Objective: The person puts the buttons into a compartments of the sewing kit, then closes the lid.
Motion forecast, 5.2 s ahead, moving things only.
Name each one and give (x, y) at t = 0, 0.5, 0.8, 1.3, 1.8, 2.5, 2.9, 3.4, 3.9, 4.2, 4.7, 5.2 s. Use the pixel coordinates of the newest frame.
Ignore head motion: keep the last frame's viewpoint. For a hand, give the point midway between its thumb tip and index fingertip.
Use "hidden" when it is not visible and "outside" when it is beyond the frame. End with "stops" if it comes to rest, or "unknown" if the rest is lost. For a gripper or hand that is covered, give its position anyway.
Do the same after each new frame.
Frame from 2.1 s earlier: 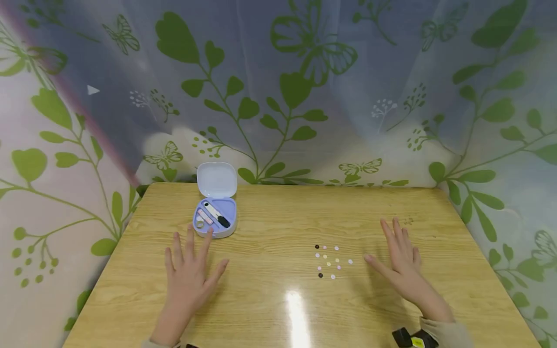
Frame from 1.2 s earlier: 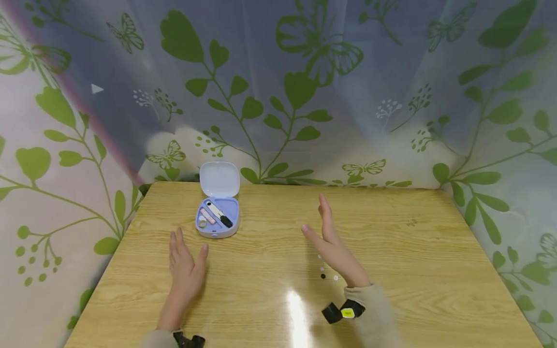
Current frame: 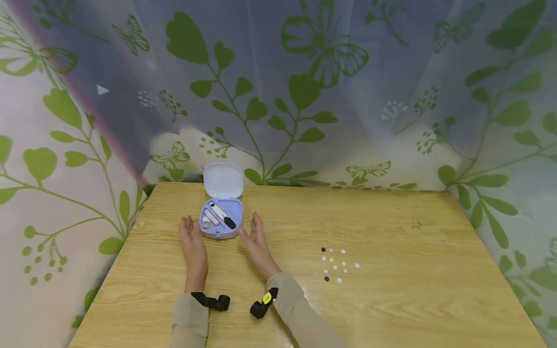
lavender sewing kit box with lid: (222, 210) (222, 210) (222, 211) (223, 212) (223, 215) (231, 223) (240, 231) (256, 237) (270, 244) (277, 249) (283, 254) (285, 256)
left hand: (194, 217) (207, 217) (207, 217) (208, 219) (210, 224) (212, 231) (217, 236) (234, 241) (248, 249) (254, 253) (260, 258) (261, 259)
right hand: (250, 218) (242, 223) (241, 224) (241, 227) (243, 230) (251, 235) (262, 241) (277, 246) (291, 251) (299, 257) (305, 262) (309, 265)

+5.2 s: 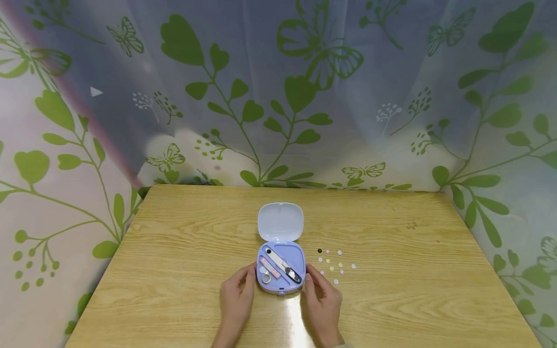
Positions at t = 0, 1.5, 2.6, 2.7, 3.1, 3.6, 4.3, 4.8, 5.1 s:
left hand: (257, 261) (272, 260) stops
right hand: (305, 266) (351, 232) (320, 242) (319, 244) (318, 245) stops

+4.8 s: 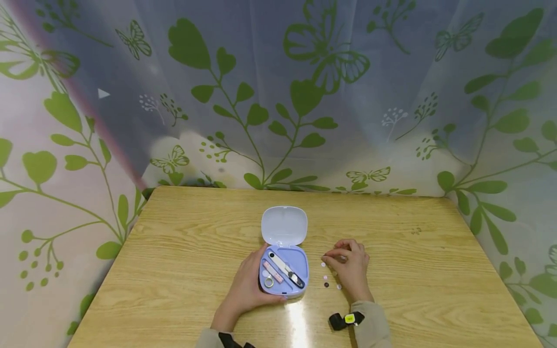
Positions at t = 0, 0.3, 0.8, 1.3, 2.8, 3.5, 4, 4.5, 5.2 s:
black button: (325, 254) (325, 254) (324, 252) (315, 254) (293, 256) stops
right hand: (322, 252) (323, 252) (322, 250) (314, 251) (291, 254) (288, 253) (288, 252) (291, 249) (313, 241)

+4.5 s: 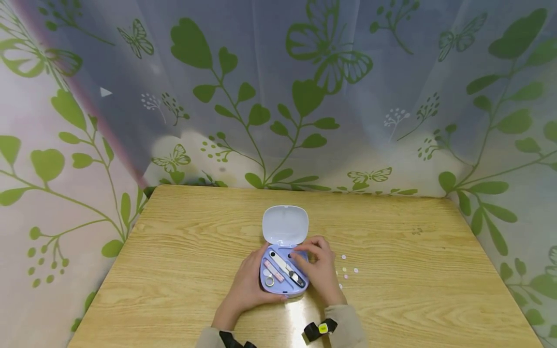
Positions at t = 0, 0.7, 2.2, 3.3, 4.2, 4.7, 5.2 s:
right hand: (293, 249) (314, 241) (341, 243) (339, 246) (336, 250) (332, 261) (331, 260)

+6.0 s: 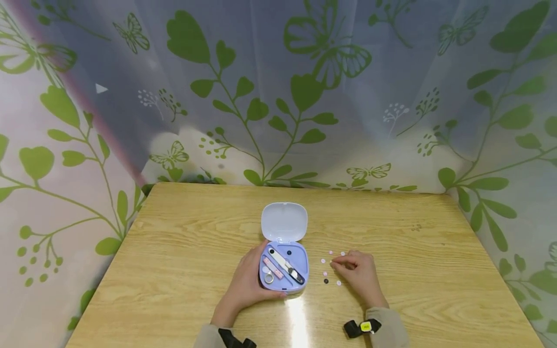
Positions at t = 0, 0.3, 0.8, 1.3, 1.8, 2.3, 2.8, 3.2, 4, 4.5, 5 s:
small pale yellow button: (331, 262) (331, 262) (331, 261) (331, 260) (329, 256) (320, 252) (304, 247) (296, 249) stops
right hand: (329, 258) (329, 259) (330, 259) (330, 258) (329, 255) (319, 249) (303, 245) (294, 246) (295, 245) (306, 243) (326, 245)

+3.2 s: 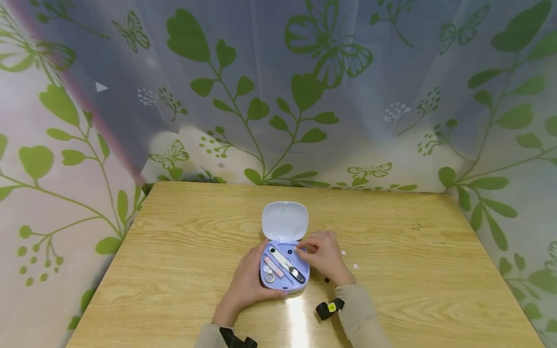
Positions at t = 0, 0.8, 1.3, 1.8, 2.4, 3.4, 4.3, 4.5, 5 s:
right hand: (295, 245) (295, 244) (306, 242) (327, 244) (335, 258) (333, 264) (333, 263) stops

